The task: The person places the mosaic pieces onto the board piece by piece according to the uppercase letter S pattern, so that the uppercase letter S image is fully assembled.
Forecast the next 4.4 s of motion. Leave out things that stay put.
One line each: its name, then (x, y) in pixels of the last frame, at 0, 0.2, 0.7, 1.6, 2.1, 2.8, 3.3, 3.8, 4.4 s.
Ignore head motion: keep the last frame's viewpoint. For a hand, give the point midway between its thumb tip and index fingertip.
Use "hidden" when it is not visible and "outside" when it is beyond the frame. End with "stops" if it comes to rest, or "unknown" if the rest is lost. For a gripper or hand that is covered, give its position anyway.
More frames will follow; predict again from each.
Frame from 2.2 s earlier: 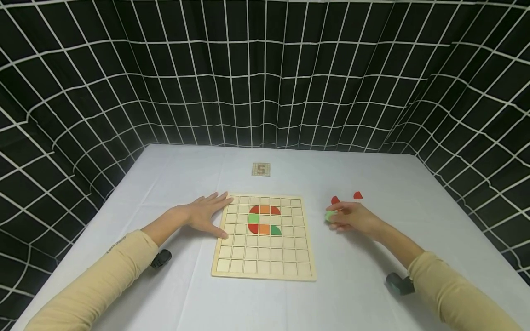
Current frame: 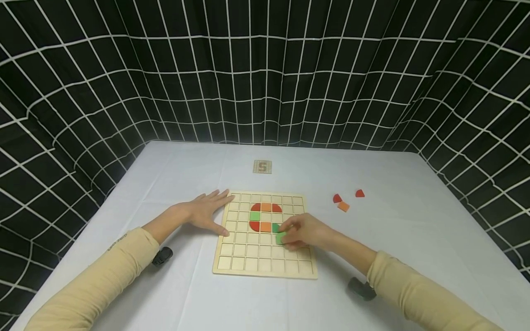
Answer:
right hand: (285, 237) (286, 236) (286, 236) (297, 213) (326, 182) (368, 171) (375, 179) (372, 188) (364, 194)

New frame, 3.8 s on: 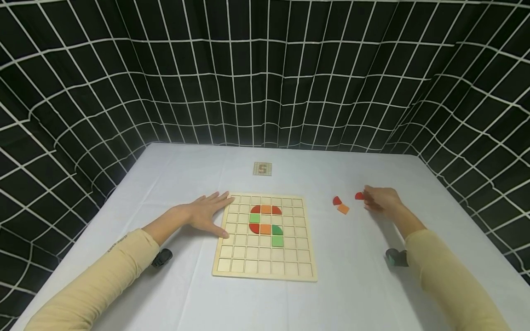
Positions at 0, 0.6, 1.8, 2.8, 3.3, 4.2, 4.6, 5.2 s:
red quarter-circle tile: (359, 196) (358, 196) (357, 191) (329, 212) (317, 221) (298, 237) (289, 246) (282, 251)
right hand: (372, 190) (364, 196) (359, 192) (330, 213) (315, 225) (297, 242) (289, 248) (285, 251)

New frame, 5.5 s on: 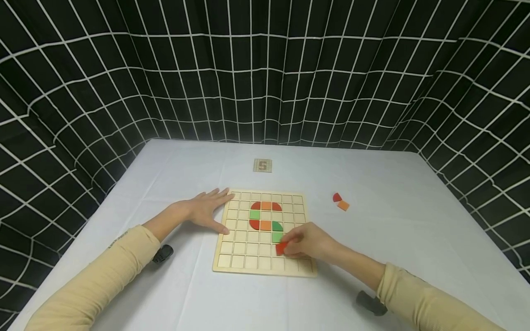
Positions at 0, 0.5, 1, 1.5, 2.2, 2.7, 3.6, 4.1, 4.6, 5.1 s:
right hand: (287, 248) (285, 248) (284, 244) (298, 235) (330, 198) (351, 189) (350, 197) (344, 201) stops

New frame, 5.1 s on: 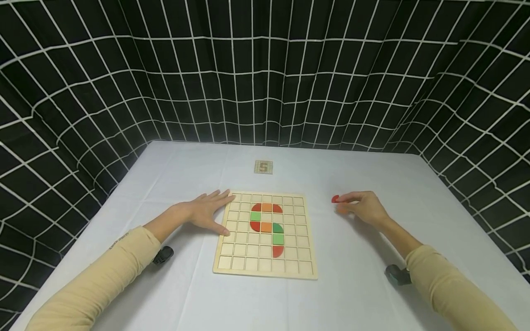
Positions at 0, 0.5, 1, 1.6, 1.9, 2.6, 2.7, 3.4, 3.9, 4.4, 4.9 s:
orange square tile: (342, 209) (328, 212) (315, 214) (292, 219) (283, 225) (271, 238) (270, 240) (266, 246) (266, 247) (266, 251) (266, 251)
right hand: (342, 205) (331, 208) (315, 210) (292, 217) (282, 223) (269, 238) (268, 240) (266, 247) (266, 248) (265, 241) (283, 205)

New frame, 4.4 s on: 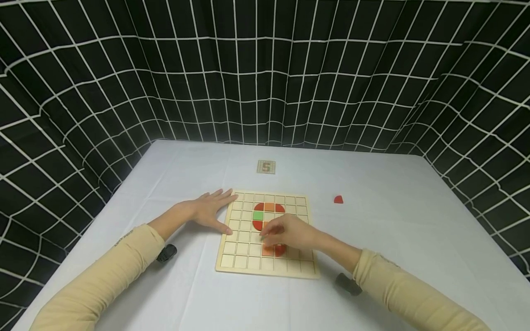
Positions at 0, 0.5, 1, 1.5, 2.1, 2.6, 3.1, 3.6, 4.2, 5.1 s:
red quarter-circle tile: (338, 200) (338, 200) (338, 200) (338, 200) (338, 200) (338, 201) (335, 200) (336, 201) (327, 196) (287, 220)
right hand: (267, 240) (285, 205) (311, 185) (334, 176) (350, 178) (347, 191) (337, 198) (336, 199) (326, 198) (288, 218)

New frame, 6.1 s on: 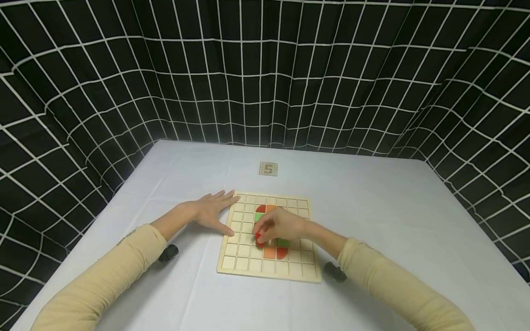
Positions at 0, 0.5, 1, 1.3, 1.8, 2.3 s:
red quarter-circle tile: (260, 239) (255, 247) (255, 249) stops
right hand: (262, 240) (257, 249) stops

